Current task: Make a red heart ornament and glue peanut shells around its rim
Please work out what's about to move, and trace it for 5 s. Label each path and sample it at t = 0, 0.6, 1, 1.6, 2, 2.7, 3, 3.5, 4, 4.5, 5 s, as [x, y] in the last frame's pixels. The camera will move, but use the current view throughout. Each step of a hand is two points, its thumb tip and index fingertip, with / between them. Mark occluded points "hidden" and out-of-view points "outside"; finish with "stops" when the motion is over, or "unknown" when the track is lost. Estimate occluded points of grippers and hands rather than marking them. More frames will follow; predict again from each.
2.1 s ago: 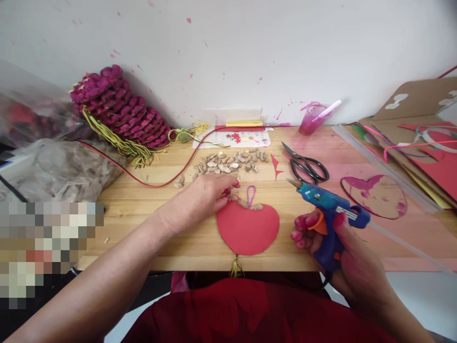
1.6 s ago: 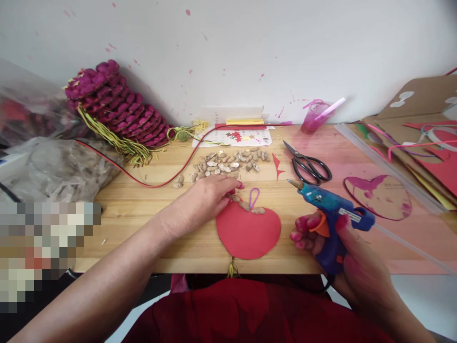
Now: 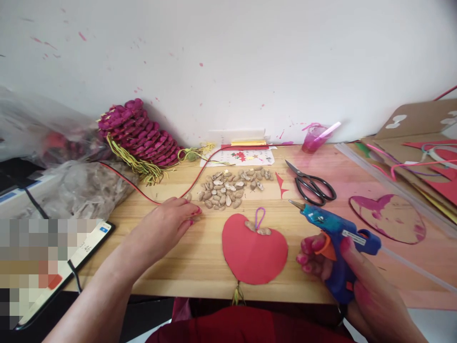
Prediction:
blue hot glue gun: [340, 232] [339, 232] [339, 232] [339, 231] [338, 229] [338, 230] [339, 231] [342, 234] [344, 237] [334, 273] [327, 304]
peanut shell half: hidden hidden hidden hidden [221, 206] hidden hidden hidden hidden [234, 247] [235, 266]
left hand: [193, 216]/[198, 215] [206, 186]/[214, 187] [200, 185]/[212, 181] [214, 183]/[222, 182] [219, 206]/[225, 209] [210, 217]/[214, 224] [210, 219]/[212, 224] [209, 220]/[208, 224] [205, 218]/[207, 223] [231, 257]/[230, 245] [234, 275]/[234, 261]
right hand: [339, 238]/[320, 243] [337, 239]/[321, 243] [336, 237]/[322, 242] [337, 237]/[320, 245] [339, 240]/[322, 245] [340, 239]/[320, 242] [339, 238]/[317, 242] [345, 242]/[317, 245] [346, 245]/[318, 247] [327, 284]/[301, 296] [318, 331]/outside

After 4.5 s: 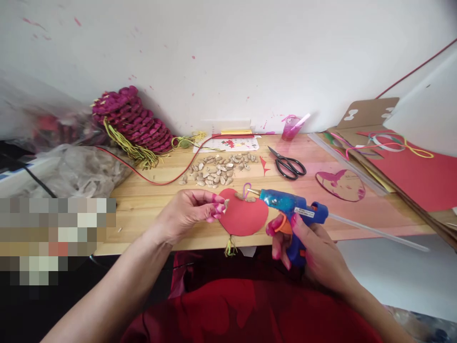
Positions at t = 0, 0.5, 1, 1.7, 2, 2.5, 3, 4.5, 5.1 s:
blue hot glue gun: [294, 208] [287, 223] [287, 222] [286, 222] [286, 220] [285, 219] [284, 229] [280, 226] [283, 187]
peanut shell half: [226, 203] [227, 212] [228, 213] [228, 214] [227, 214] [227, 212] [225, 206] [226, 205] [230, 185]
left hand: [224, 207]/[223, 204] [227, 214]/[226, 211] [228, 216]/[227, 212] [228, 216]/[227, 212] [226, 215]/[226, 211] [226, 215]/[226, 210] [223, 209]/[223, 206] [224, 209]/[223, 207] [226, 186]/[230, 188]
right hand: [289, 214]/[274, 229] [280, 234]/[275, 262] [280, 236]/[278, 275] [278, 235]/[274, 266] [277, 233]/[267, 252] [276, 231]/[276, 267] [276, 243]/[279, 279] [272, 239]/[277, 271] [281, 187]/[267, 194]

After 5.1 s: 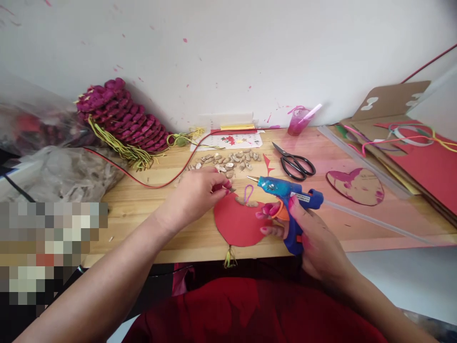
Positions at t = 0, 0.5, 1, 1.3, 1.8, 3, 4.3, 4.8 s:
left hand: [226, 190]/[230, 192] [228, 191]/[228, 196] [227, 195]/[232, 196] [228, 194]/[229, 199] [226, 193]/[226, 201] [228, 191]/[229, 195] [224, 207]/[235, 194] [226, 205]/[234, 195]

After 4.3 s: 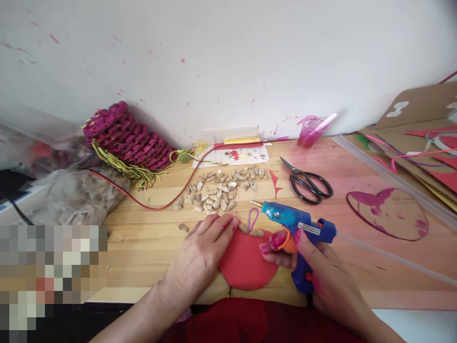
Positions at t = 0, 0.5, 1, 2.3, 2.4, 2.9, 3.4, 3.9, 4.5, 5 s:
blue hot glue gun: [300, 223] [299, 222] [298, 221] [306, 224] [307, 224] [321, 227] [317, 234] [309, 232] stops
red paper heart with loop and tassel: [247, 258] [249, 258] [248, 258] [246, 254] [247, 250] [255, 243] [250, 240] stops
left hand: [224, 237]/[237, 220] [226, 235]/[236, 220] [229, 235]/[237, 221] [226, 266]/[223, 229] [233, 278]/[227, 227] [220, 252]/[237, 220] [215, 244]/[230, 223] [211, 217]/[215, 212] [207, 200]/[212, 190] [201, 214]/[204, 218]
right hand: [293, 229]/[276, 239] [292, 229]/[278, 237] [292, 232]/[279, 237] [298, 230]/[283, 236] [300, 232]/[284, 236] [320, 234]/[296, 236] [311, 240]/[293, 243] [304, 243]/[286, 247] [309, 242]/[291, 246] [309, 241]/[294, 249]

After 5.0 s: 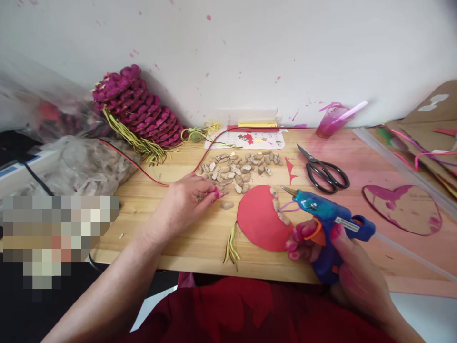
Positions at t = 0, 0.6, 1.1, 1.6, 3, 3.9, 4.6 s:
blue hot glue gun: [333, 215] [336, 216] [338, 215] [354, 218] [354, 209] [351, 214] [346, 219]
red paper heart with loop and tassel: [262, 220] [262, 220] [262, 220] [264, 220] [264, 229] stops
left hand: [217, 193]/[219, 197] [211, 170]/[215, 174] [226, 164]/[234, 169] [239, 224]/[241, 218] [228, 208]/[236, 202] [225, 205]/[228, 205] [221, 202]/[226, 207]
right hand: [333, 225]/[313, 232] [330, 222]/[310, 230] [336, 223]/[314, 234] [352, 225]/[326, 230] [354, 211]/[329, 212] [349, 217]/[323, 219] [340, 225]/[320, 229]

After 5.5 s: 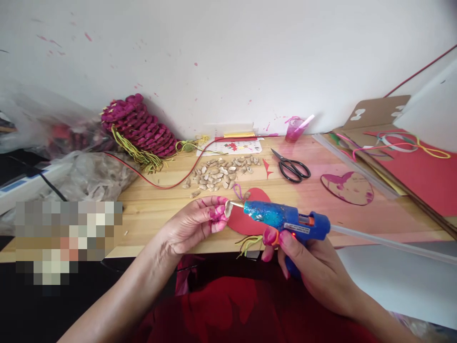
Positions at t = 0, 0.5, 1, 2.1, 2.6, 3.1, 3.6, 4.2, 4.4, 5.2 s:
blue hot glue gun: [287, 218] [292, 231] [292, 234] [294, 233] [293, 232] [292, 239] [290, 242] [290, 242] [290, 242] [307, 209]
peanut shell half: [228, 209] [230, 218] [230, 222] [231, 222] [231, 221] [228, 215] [229, 215] [229, 215] [229, 215] [231, 201]
left hand: [225, 211]/[225, 205] [227, 220]/[228, 212] [227, 226]/[228, 216] [227, 224]/[227, 214] [228, 225]/[227, 213] [224, 219]/[224, 208] [225, 218]/[224, 209] [225, 218]/[223, 209] [225, 218]/[223, 209] [231, 204]/[227, 194]
right hand: [279, 233]/[271, 256] [284, 248]/[275, 270] [285, 253]/[277, 277] [285, 249]/[278, 274] [284, 248]/[278, 273] [283, 256]/[276, 276] [282, 262]/[278, 285] [282, 260]/[278, 282] [280, 258]/[277, 281] [298, 213]/[285, 223]

